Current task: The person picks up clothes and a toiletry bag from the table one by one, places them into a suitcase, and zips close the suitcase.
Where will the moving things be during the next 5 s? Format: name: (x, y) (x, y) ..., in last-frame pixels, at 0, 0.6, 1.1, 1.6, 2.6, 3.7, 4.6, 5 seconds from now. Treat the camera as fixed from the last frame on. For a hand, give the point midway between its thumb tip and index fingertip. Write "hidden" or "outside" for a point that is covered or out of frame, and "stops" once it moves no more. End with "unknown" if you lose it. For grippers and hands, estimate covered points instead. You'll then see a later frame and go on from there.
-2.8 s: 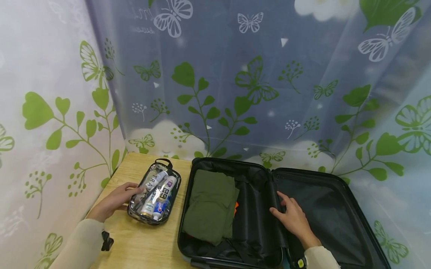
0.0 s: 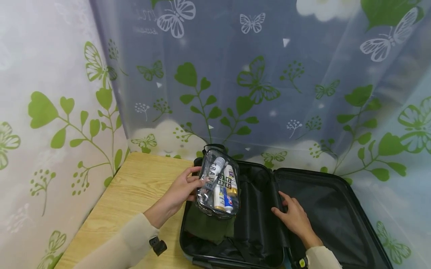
clear toiletry bag with black trim: (218, 184) (236, 192) (250, 196) (259, 203) (252, 213) (242, 206) stops
left hand: (204, 171) (223, 180) (234, 184) (243, 191) (240, 195) (199, 187) (196, 190) (192, 188)

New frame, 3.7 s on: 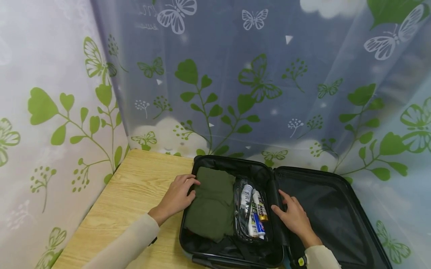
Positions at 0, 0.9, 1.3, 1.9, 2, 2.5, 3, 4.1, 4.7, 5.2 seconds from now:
blue hard-shell suitcase: (279, 216) (279, 216) (275, 215) (262, 213) (259, 213) (246, 209) (235, 207) (229, 205) stops
left hand: (199, 186) (196, 188) (192, 186) (180, 183) (178, 183) (167, 180) (158, 178) (153, 177) stops
right hand: (273, 194) (273, 194) (269, 193) (258, 191) (256, 190) (245, 186) (235, 184) (253, 187) (293, 195) (306, 206)

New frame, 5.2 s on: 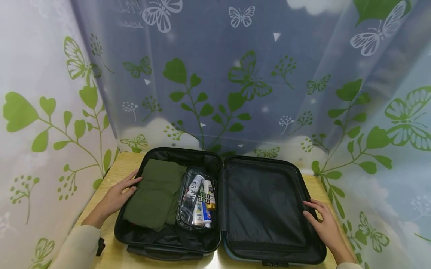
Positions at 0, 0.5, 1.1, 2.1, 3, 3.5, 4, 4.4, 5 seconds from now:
blue hard-shell suitcase: (222, 205) (222, 205) (222, 205) (225, 204) (225, 196) (222, 193) (219, 191) (224, 190) (226, 190)
right hand: (299, 202) (305, 204) (305, 204) (316, 191) (305, 171) (284, 161) (267, 168) (261, 171) (238, 180)

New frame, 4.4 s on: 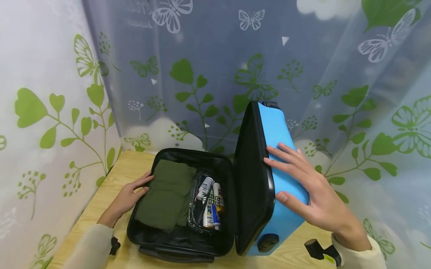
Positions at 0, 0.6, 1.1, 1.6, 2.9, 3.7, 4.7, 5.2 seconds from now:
blue hard-shell suitcase: (228, 192) (230, 192) (226, 193) (223, 192) (216, 197) (213, 199) stops
left hand: (156, 179) (172, 184) (172, 184) (171, 185) (170, 184) (169, 185) (169, 184) (170, 180)
right hand: (268, 173) (245, 183) (219, 191) (204, 197) (162, 227) (161, 232) (216, 214) (248, 193)

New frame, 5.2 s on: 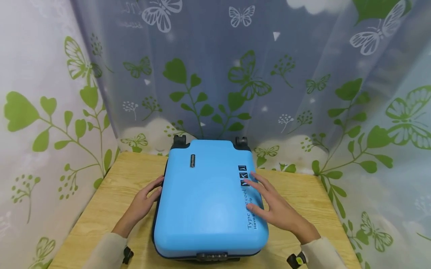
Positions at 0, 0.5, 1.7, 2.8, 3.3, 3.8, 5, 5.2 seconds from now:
blue hard-shell suitcase: (210, 198) (210, 198) (204, 195) (203, 205) stops
left hand: (166, 180) (165, 178) (161, 179) (161, 182) (160, 181) (150, 196) (142, 193) (145, 188)
right hand: (244, 190) (256, 186) (253, 187) (251, 207) (260, 193) (261, 170) (269, 186) (278, 193)

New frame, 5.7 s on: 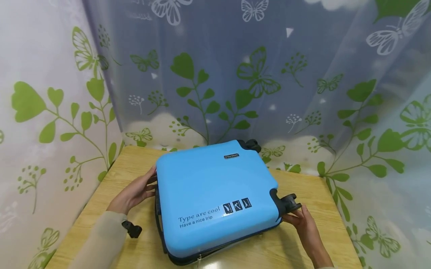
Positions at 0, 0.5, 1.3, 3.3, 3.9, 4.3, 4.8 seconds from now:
blue hard-shell suitcase: (215, 199) (217, 198) (217, 198) (218, 189) (218, 189) (217, 190) (219, 185)
left hand: (161, 167) (162, 166) (162, 178) (171, 162) (170, 162) (169, 164) (174, 154)
right hand: (289, 200) (284, 187) unknown

